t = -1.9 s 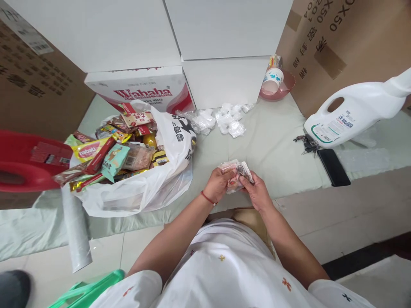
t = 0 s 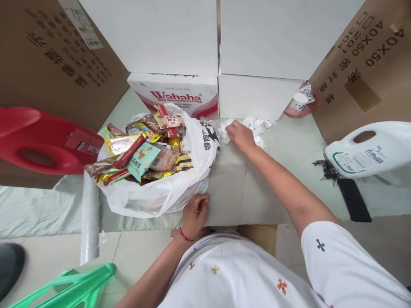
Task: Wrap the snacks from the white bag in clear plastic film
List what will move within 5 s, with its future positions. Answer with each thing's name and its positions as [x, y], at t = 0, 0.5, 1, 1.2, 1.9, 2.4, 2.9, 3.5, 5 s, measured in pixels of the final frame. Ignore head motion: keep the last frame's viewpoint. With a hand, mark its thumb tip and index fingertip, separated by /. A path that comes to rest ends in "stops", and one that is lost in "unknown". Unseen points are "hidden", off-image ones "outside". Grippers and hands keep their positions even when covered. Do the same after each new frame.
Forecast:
clear plastic film sheet: [226, 131] [242, 188] [246, 195] [245, 196] [243, 194] [252, 201] [241, 205] [248, 209] [271, 210]
left hand: [206, 201]/[208, 201] [246, 195]/[239, 183] [239, 187]/[232, 193] [237, 184]/[229, 192] [246, 202]/[237, 204] [244, 209]/[237, 207] [246, 197]/[245, 198] [235, 206]/[237, 195] [261, 185]/[257, 186]
right hand: [229, 132]/[226, 132] [247, 187]/[250, 190] [258, 198]/[256, 188] [259, 201]/[259, 191] [259, 199]/[257, 199] [261, 199]/[265, 180] [239, 201]/[237, 204] [272, 189]/[268, 191] [295, 178]/[285, 181]

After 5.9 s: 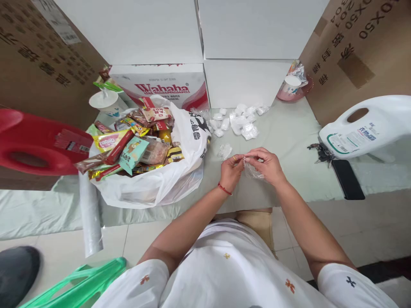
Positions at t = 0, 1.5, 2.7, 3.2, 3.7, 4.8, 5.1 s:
clear plastic film sheet: [252, 168] [251, 154] [252, 166] [248, 161] [255, 167] [266, 176] [271, 174]
left hand: [249, 158]/[248, 160] [241, 157]/[241, 161] [227, 159]/[220, 163] [243, 159]/[243, 175] [240, 173]/[233, 178] [244, 183]/[235, 188] [245, 169]/[240, 174]
right hand: [246, 159]/[245, 156] [247, 159]/[245, 160] [278, 156]/[282, 159] [269, 151]/[272, 156] [277, 142]/[280, 147] [294, 178]/[295, 178] [301, 170]/[300, 171]

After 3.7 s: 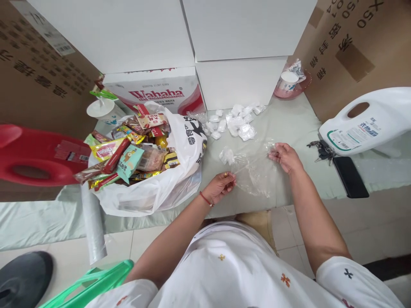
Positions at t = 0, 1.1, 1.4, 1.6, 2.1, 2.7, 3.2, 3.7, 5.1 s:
clear plastic film sheet: [253, 169] [265, 177] [270, 174] [272, 169] [264, 175] [269, 177] [268, 174] [261, 176] [254, 184]
mint-green snack packet: [130, 163] [130, 163] [130, 163] [130, 163] [130, 163] [130, 163] [130, 163] [130, 163] [97, 156]
red snack stick: [116, 156] [116, 156] [116, 156] [116, 156] [116, 156] [116, 156] [116, 156] [116, 156] [125, 155]
left hand: [237, 176]/[231, 180] [242, 186]/[233, 190] [243, 171]/[238, 177] [244, 165]/[242, 172] [234, 182]/[228, 176] [256, 172]/[249, 157] [253, 171]/[244, 156] [250, 173]/[243, 158] unknown
right hand: [275, 141]/[278, 146] [294, 177]/[295, 177] [300, 169]/[300, 170] [300, 162]/[300, 164] [297, 176]/[297, 177] [310, 176]/[308, 177] [288, 150]/[291, 153] [290, 171]/[293, 170] [116, 157]/[106, 153]

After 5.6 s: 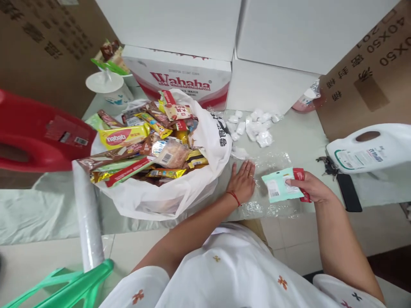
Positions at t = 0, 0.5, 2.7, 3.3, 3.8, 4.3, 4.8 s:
mint-green snack packet: [281, 185] [268, 181] stops
red snack stick: [301, 184] [275, 151] [269, 185] stops
pale lime snack bar: hidden hidden [253, 144] [274, 179] [293, 192] stops
left hand: [255, 180]/[254, 164] [253, 179]/[254, 165] [256, 177]/[252, 167] [256, 178]/[254, 165] [230, 182]/[245, 177] [241, 193]/[249, 182] [252, 174]/[253, 175]
right hand: [284, 180]/[282, 178] [267, 160]/[272, 160] [247, 149]/[242, 141] [273, 176]/[272, 172] [247, 224]/[245, 207] [271, 231]/[263, 228] [303, 208]/[299, 206]

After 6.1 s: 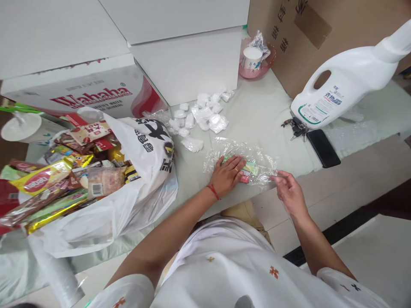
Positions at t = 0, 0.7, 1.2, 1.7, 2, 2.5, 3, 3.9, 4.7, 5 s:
clear plastic film sheet: [245, 163] [246, 165] [242, 165] [243, 167] [228, 165] [243, 169] [241, 170] [237, 172] stops
mint-green snack packet: [249, 163] [249, 163] [249, 163] [249, 163] [247, 165] [242, 167] [245, 167] [240, 167] stops
red snack stick: [243, 178] [243, 178] [243, 178] [243, 178] [239, 178] [232, 177] [225, 177] [223, 179] stops
pale lime snack bar: [250, 169] [250, 169] [250, 169] [250, 169] [219, 164] [231, 171] [227, 167] [220, 169] stops
left hand: [242, 172]/[247, 161] [245, 173]/[246, 168] [241, 170]/[241, 172] [241, 171]/[239, 173] [240, 173]/[238, 178] [230, 168]/[224, 165] [219, 164]/[215, 173] [199, 176]/[196, 174] [196, 173]/[191, 176] [197, 166]/[200, 172]
right hand: [275, 179]/[275, 172] [267, 179]/[264, 172] [258, 151]/[256, 147] [241, 145]/[243, 147] [238, 169]/[235, 172] [234, 182]/[226, 178] [237, 180]/[232, 167] [230, 183]/[224, 166] stops

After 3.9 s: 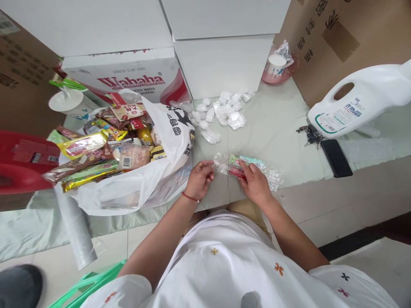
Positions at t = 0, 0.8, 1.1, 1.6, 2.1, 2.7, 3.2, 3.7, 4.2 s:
red snack stick: [236, 172] [236, 172] [236, 172] [235, 172] [235, 172] [235, 173] [234, 172] [252, 180] [252, 179]
pale lime snack bar: [236, 161] [235, 160] [235, 160] [234, 161] [234, 161] [233, 162] [233, 162] [255, 173] [256, 172]
left hand: [216, 165]/[211, 164] [214, 161]/[207, 165] [216, 155]/[215, 162] [228, 164]/[219, 167] [227, 168]/[218, 168] [222, 171]/[216, 174] [220, 173]/[221, 172] [249, 175]/[256, 168] [248, 176]/[255, 169]
right hand: [241, 177]/[238, 161] [241, 176]/[239, 161] [241, 176]/[239, 161] [241, 176]/[238, 161] [241, 176]/[238, 161] [235, 174]/[237, 161] [238, 173]/[238, 160] [269, 177]/[266, 171] [277, 186]/[274, 182]

